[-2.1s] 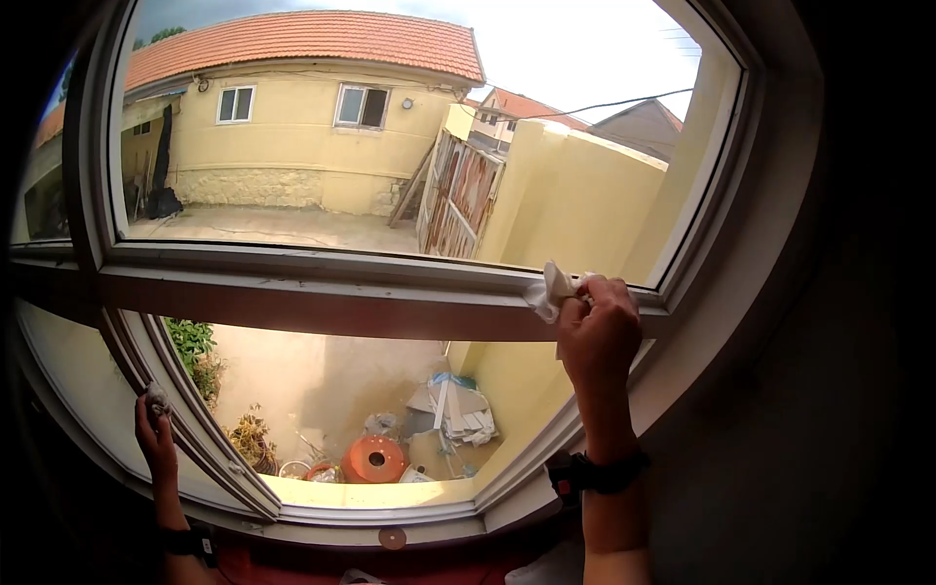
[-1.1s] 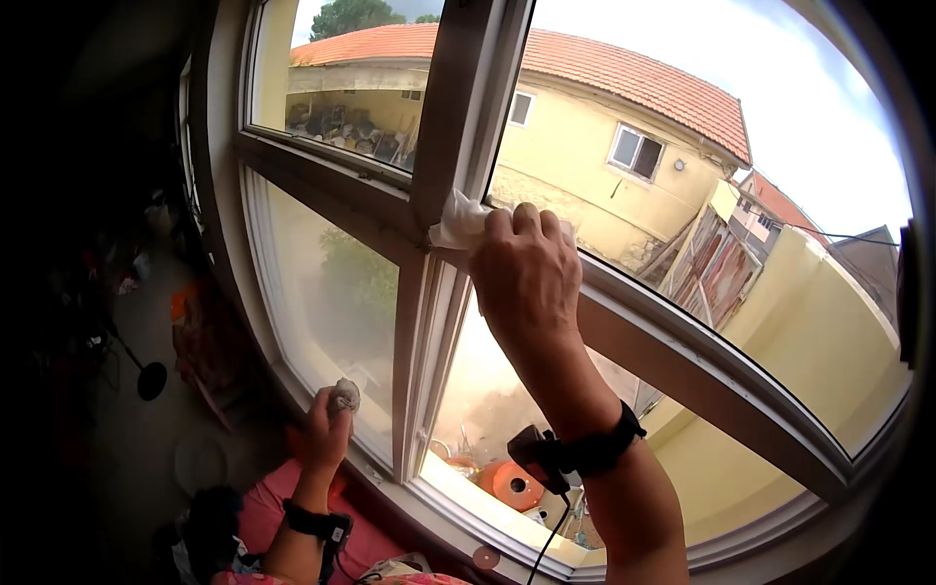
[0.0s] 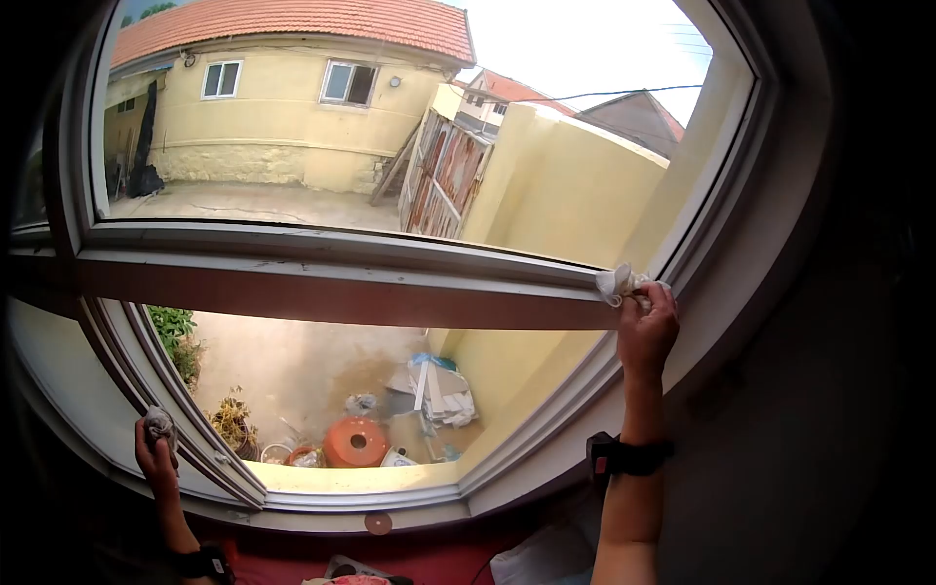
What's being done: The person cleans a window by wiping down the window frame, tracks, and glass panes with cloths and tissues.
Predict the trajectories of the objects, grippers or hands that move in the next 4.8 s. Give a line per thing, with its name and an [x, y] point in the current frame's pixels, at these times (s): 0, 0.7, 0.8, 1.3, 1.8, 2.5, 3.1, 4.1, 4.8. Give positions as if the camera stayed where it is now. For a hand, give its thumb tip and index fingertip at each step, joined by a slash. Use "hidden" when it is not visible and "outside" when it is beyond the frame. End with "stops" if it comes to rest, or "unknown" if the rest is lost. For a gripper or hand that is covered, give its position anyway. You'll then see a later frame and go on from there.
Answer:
white tissue: [623, 285] [168, 237] [144, 233] [636, 282] [542, 291] [626, 301] [518, 291] [630, 297] [678, 306]
crumpled grey cloth: [158, 426] [166, 422] [171, 420] [165, 434] [162, 428] [165, 424] [188, 412] [206, 423] [189, 435]
left hand: [156, 438]/[153, 420] [167, 436]/[165, 423] [171, 435]/[168, 418] [164, 448]/[161, 430] [160, 443]/[153, 420] [162, 436]/[152, 408] [185, 429]/[182, 406] [207, 438]/[208, 426] [188, 450]/[190, 436]
right hand: [633, 296]/[636, 291] [121, 274]/[127, 251] [129, 274]/[136, 250] [639, 300]/[645, 291] [538, 326]/[550, 319] [591, 316]/[602, 316] [520, 322]/[538, 318] [602, 311]/[615, 311] [657, 320]/[663, 318]

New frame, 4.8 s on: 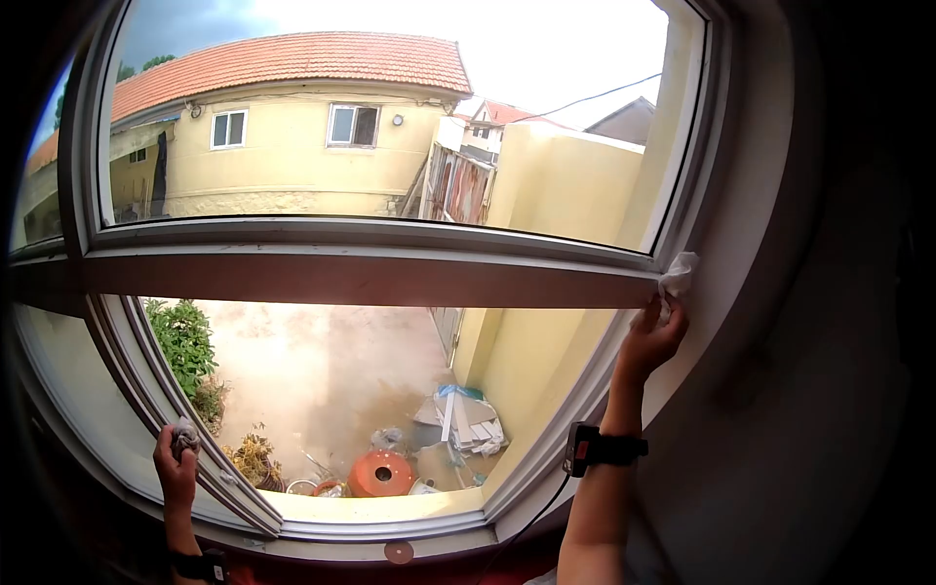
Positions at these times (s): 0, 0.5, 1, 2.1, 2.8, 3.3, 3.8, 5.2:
white tissue: [677, 278] [486, 316] [245, 449] [333, 467] [458, 490] [503, 584] hidden [427, 511]
crumpled grey cloth: [184, 437] [190, 446] [193, 457] [292, 485] [428, 485] hidden hidden [413, 474]
sliding glass window sash: [91, 398] [91, 398] [107, 399] [189, 383] [256, 382] [353, 377] hidden [373, 400]
left hand: [183, 451]/[185, 438] [191, 458]/[190, 449] [195, 469]/[189, 453] [290, 494]/[288, 466] [431, 492]/[428, 470] [467, 479]/[459, 457] unknown
right hand: [657, 297]/[664, 295] [450, 344]/[458, 336] [227, 440]/[221, 403] [308, 447]/[297, 429] [464, 465]/[473, 439] outside/[506, 581] unknown

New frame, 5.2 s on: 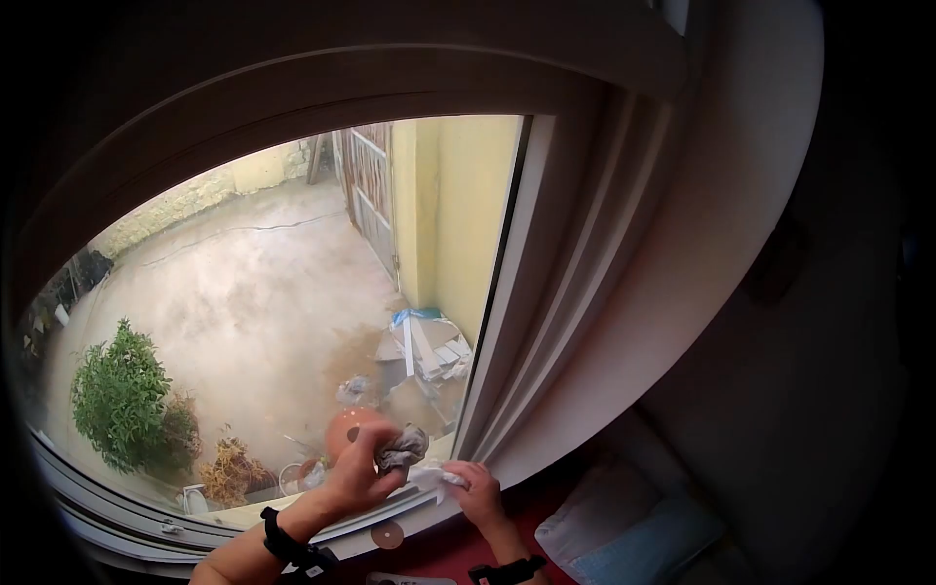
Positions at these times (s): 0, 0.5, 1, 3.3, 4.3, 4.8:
white tissue: [434, 480] [496, 555] [518, 560] [509, 534] [546, 535] [563, 534]
crumpled grey cloth: [401, 448] [527, 163] [528, 229] [137, 247] [469, 158] [560, 156]
left hand: [399, 470]/[390, 433] [538, 214]/[543, 168] [535, 264]/[535, 227] [128, 245]/[135, 216] unknown
right hand: [449, 480]/[449, 466] [510, 564]/[514, 546] [537, 565]/[542, 553] [524, 537]/[529, 526] unknown

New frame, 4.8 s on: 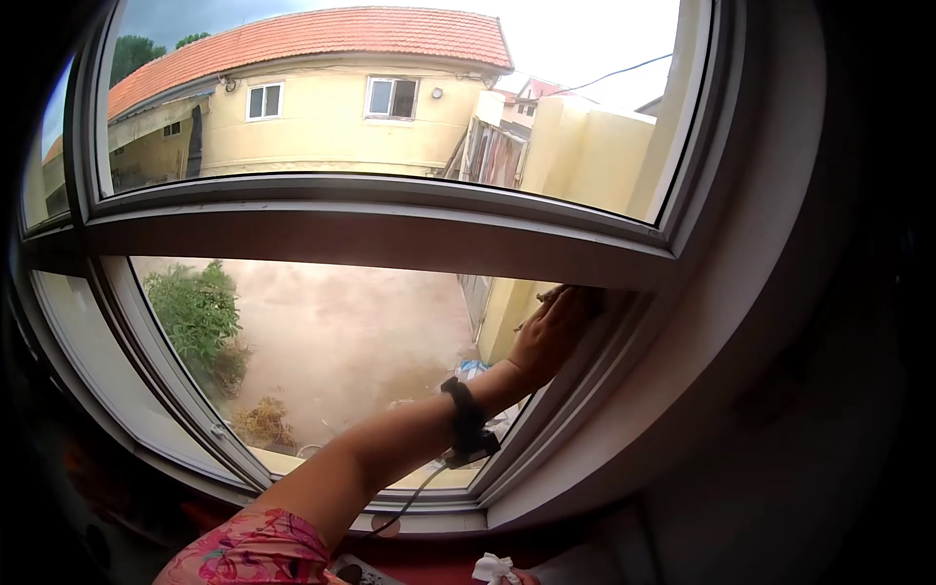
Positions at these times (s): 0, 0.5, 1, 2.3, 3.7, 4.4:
white tissue: [494, 569] [471, 557] [483, 576] outside hidden [465, 570]
crumpled grey cloth: [573, 301] [435, 320] [523, 325] [503, 450] hidden [457, 458]
left hand: [578, 327]/[591, 296] [419, 342]/[432, 323] [516, 349]/[529, 325] [498, 460]/[503, 444] unknown
right hand: [499, 578]/[510, 570] [481, 563]/[488, 554] outside/[499, 577] outside unknown

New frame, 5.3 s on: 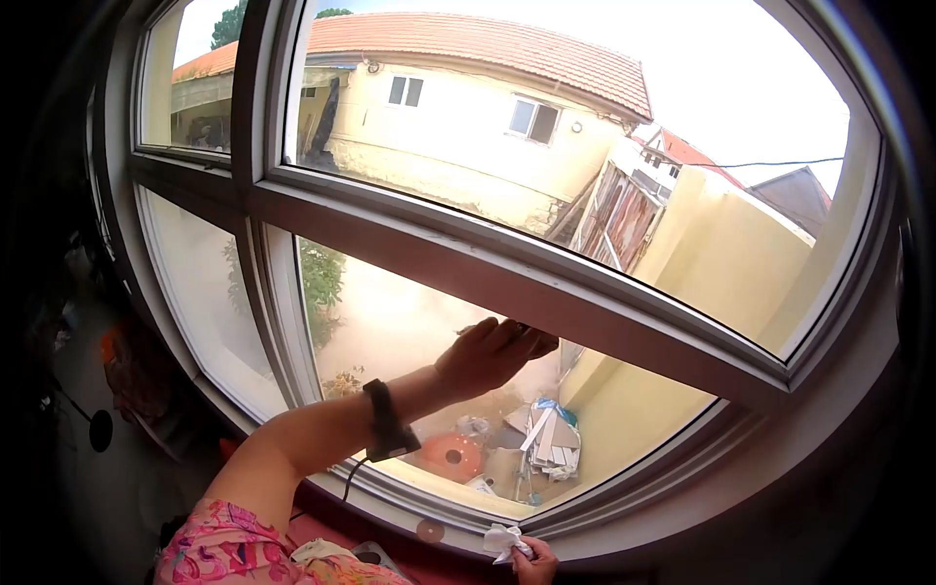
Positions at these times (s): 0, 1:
crumpled grey cloth: [532, 338] [310, 258]
left hand: [529, 347]/[543, 330] [313, 273]/[306, 254]

